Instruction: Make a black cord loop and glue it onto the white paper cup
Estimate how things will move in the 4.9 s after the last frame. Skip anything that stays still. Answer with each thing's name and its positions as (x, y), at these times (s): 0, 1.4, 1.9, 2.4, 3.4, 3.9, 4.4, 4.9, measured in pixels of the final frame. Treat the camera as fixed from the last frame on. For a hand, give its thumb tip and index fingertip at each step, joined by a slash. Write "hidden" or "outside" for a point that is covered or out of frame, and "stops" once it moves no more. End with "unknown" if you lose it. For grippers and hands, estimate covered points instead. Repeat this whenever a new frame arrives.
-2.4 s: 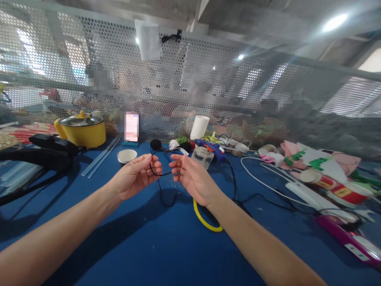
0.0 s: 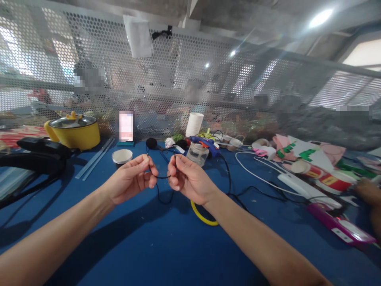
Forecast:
short black cord piece: (161, 178) (159, 173) (159, 175) (159, 174) (155, 181) (155, 186) (161, 177) (162, 176)
left hand: (152, 161)/(151, 166) (163, 171)/(163, 181) (164, 173)/(164, 182) (151, 163)/(157, 168) (153, 165)/(156, 165) (154, 165)/(157, 168) (160, 172)/(161, 168) (158, 167)/(159, 166)
right hand: (174, 158)/(174, 163) (167, 169)/(164, 169) (168, 168)/(165, 170) (167, 166)/(166, 169) (162, 174)/(161, 177) (160, 177)/(160, 179) (172, 160)/(172, 164) (171, 160)/(173, 163)

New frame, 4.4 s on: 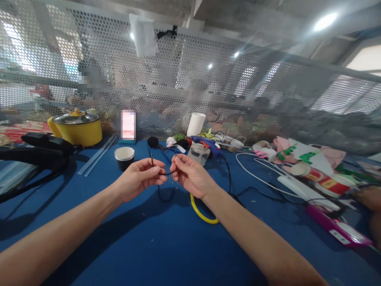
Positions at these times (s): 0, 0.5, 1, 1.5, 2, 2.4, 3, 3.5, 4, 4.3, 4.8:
short black cord piece: (163, 174) (164, 173) (163, 170) (164, 171) (162, 166) (158, 170) (161, 175) stops
left hand: (162, 168)/(163, 165) (160, 164)/(161, 163) (155, 163)/(160, 161) (159, 162)/(161, 161) (163, 169)/(162, 171) (167, 167)/(161, 174) (168, 167)/(165, 179) (166, 168)/(166, 178) (167, 172)/(164, 177) (164, 168)/(162, 173) (164, 170)/(162, 174)
right hand: (174, 158)/(174, 161) (173, 157)/(175, 161) (177, 150)/(171, 157) (176, 159)/(176, 163) (176, 156)/(175, 160) (169, 173)/(167, 164) (169, 171)/(163, 173) (169, 169)/(168, 167) (169, 169)/(167, 172) (171, 168)/(170, 167) (171, 166)/(171, 170)

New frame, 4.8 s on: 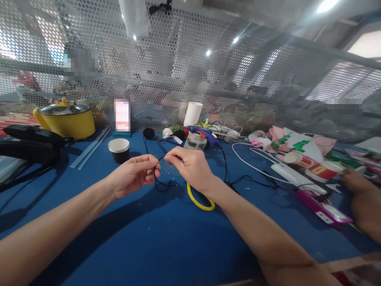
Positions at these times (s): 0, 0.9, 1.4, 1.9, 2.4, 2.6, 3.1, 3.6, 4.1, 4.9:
short black cord piece: (155, 167) (150, 153) (159, 154) (151, 151) (148, 146) stops
blue hot glue gun: (204, 133) (204, 133) (202, 130) (204, 116) (194, 132) (192, 137) stops
left hand: (159, 161)/(157, 165) (153, 150)/(152, 159) (159, 156)/(160, 159) (151, 152)/(153, 156) (148, 149)/(149, 151) (149, 150)/(150, 150) (149, 149)/(149, 151) (148, 150)/(149, 151) (148, 146)/(149, 151) (147, 147)/(147, 150)
right hand: (166, 157)/(166, 161) (178, 142)/(180, 144) (201, 134)/(204, 139) (200, 130)/(195, 127) (186, 141)/(187, 150) (183, 146)/(186, 155) stops

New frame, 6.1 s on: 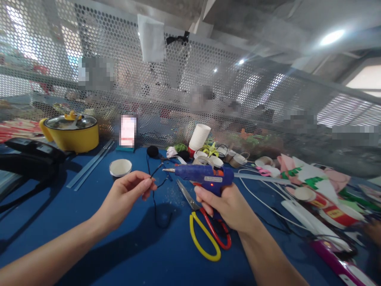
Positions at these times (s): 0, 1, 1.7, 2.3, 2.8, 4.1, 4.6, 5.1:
left hand: (153, 180)/(153, 183) (156, 181)/(154, 185) (153, 179)/(152, 182) (144, 178)/(147, 176) stops
right hand: (195, 186)/(200, 200) (195, 188)/(196, 196) (198, 188)/(196, 192) (199, 191)/(200, 196) (198, 190)/(201, 201) stops

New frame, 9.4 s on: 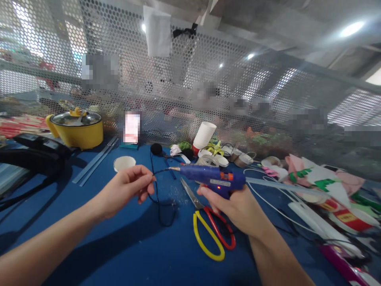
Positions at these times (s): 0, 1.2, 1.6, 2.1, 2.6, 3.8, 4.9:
short black cord piece: (149, 181) (136, 174) (137, 174) (139, 180) (137, 181) (148, 143) (141, 154)
blue hot glue gun: (213, 176) (193, 162) (186, 171) (217, 149) (210, 155) (209, 166) (209, 166)
black-wrapped white paper cup: (124, 164) hidden hidden hidden hidden (127, 168) (140, 179)
left hand: (154, 175)/(153, 181) (144, 164)/(139, 171) (145, 165)/(141, 172) (148, 169)/(145, 176) (147, 176)/(151, 176) (130, 177)/(130, 149) (136, 159)/(136, 159)
right hand: (202, 188)/(204, 195) (189, 173)/(189, 177) (184, 181)/(186, 182) (213, 155)/(211, 159) (211, 158)/(214, 167) (161, 153)/(163, 157) (150, 161)/(151, 165)

